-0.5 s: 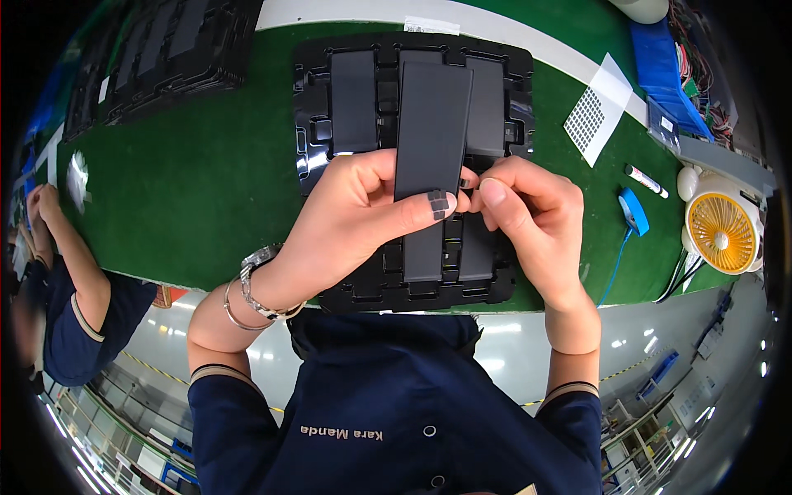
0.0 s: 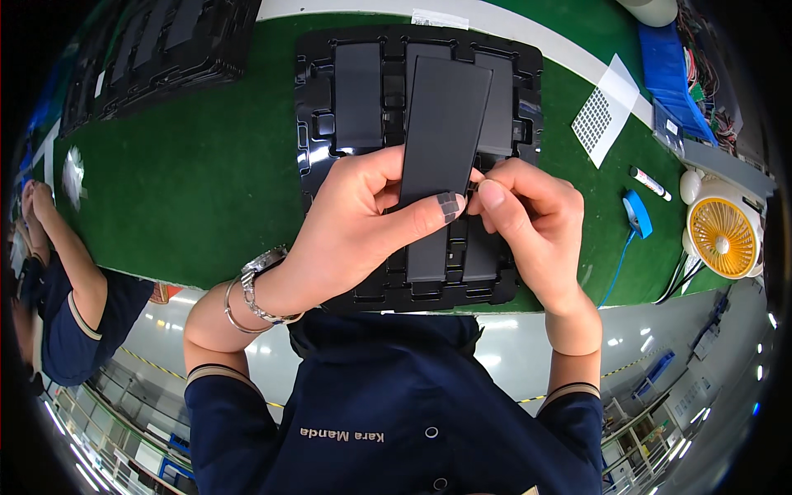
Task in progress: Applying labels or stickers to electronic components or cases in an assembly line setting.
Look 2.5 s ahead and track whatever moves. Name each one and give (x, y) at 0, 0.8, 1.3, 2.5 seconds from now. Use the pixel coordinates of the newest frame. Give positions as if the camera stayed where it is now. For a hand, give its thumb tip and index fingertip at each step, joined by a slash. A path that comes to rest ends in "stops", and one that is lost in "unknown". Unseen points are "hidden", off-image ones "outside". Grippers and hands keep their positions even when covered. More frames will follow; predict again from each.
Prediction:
left hand: (453, 202)/(466, 182) (451, 204)/(464, 181) (452, 204)/(463, 177) (456, 212)/(462, 160)

